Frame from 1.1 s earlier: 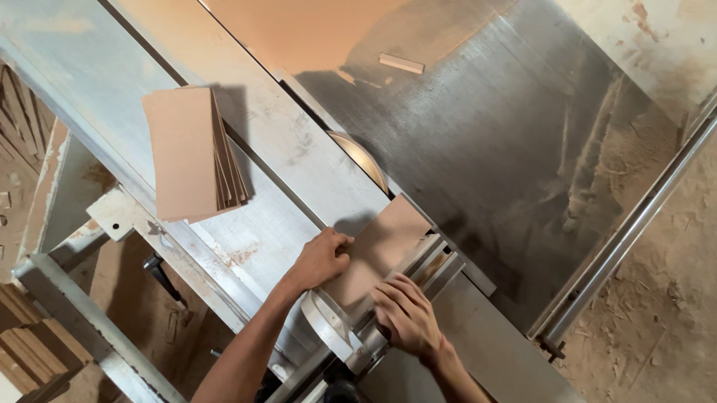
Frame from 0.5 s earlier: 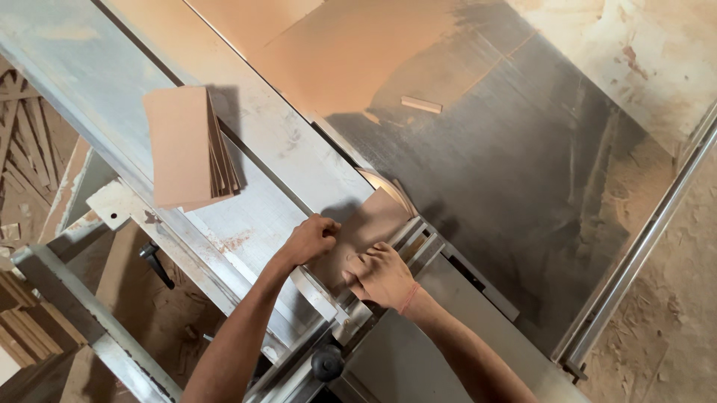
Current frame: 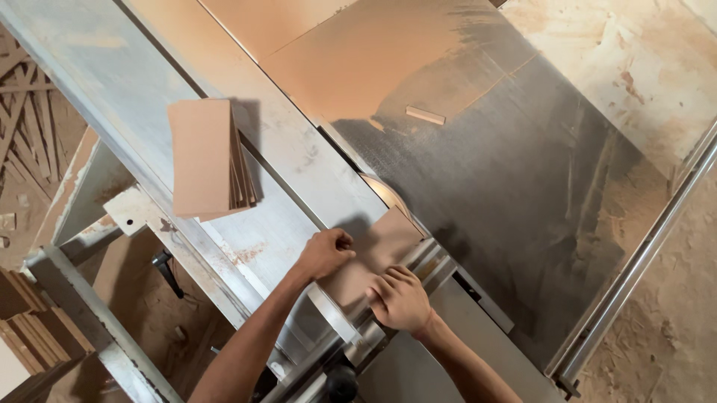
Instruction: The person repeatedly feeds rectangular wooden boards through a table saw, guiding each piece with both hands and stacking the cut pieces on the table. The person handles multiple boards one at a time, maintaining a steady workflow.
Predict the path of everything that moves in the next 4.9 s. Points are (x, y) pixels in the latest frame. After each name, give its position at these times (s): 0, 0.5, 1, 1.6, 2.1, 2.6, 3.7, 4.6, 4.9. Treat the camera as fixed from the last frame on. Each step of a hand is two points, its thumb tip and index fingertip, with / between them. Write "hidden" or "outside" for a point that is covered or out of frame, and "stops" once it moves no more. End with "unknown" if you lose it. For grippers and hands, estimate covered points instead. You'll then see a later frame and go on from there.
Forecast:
short rectangular MDF board: (373, 257) (329, 200) (217, 166) stops
small thin MDF offcut: hidden (376, 223) (376, 223) (393, 206) (445, 242) hidden hidden hidden hidden
long MDF strip: hidden outside hidden hidden hidden hidden outside (286, 358) (295, 332)
metal flip stop: (333, 313) (333, 313) (333, 313) (333, 313) (333, 313) (333, 313) (364, 319) (351, 342) (338, 317)
left hand: (352, 253)/(349, 241) (306, 209)/(302, 195) (184, 162)/(172, 147) (201, 240)/(198, 233) (192, 301)/(189, 293) (60, 342)/(14, 345) (14, 364)/outside (253, 358)/(242, 343) (262, 340)/(249, 334)
right hand: (369, 286)/(374, 288) (372, 302)/(372, 298) (407, 269)/(402, 268) (404, 226)/(411, 223) (450, 250)/(450, 249) (553, 345)/(558, 345) (369, 318)/(375, 289) (362, 376)/(367, 346) (348, 339)/(346, 306)

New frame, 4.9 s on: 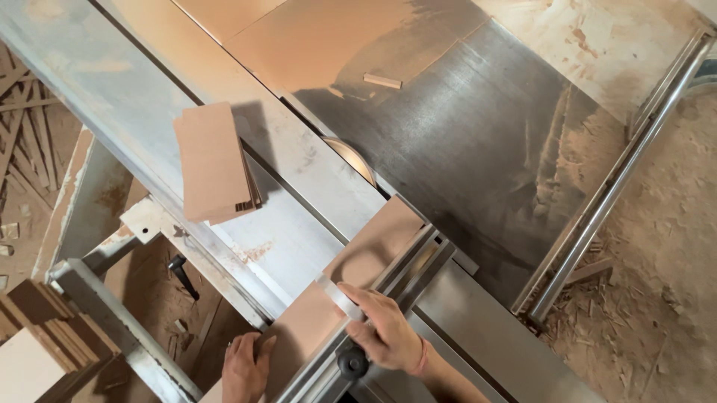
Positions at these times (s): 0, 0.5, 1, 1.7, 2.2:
long MDF strip: (303, 322) (300, 320) (299, 333) (268, 334) (496, 208)
sliding saw table with metal fence: (277, 216) (271, 212) (270, 223) (291, 236) (291, 236)
left hand: (272, 338)/(259, 334) (268, 338)/(254, 335) (262, 350)/(245, 360) (171, 229)/(123, 201) (432, 338)/(420, 298)
right hand: (353, 318)/(348, 287) (358, 261)/(369, 258) (359, 269)/(370, 271) (381, 340)/(380, 295) (477, 302)/(483, 276)

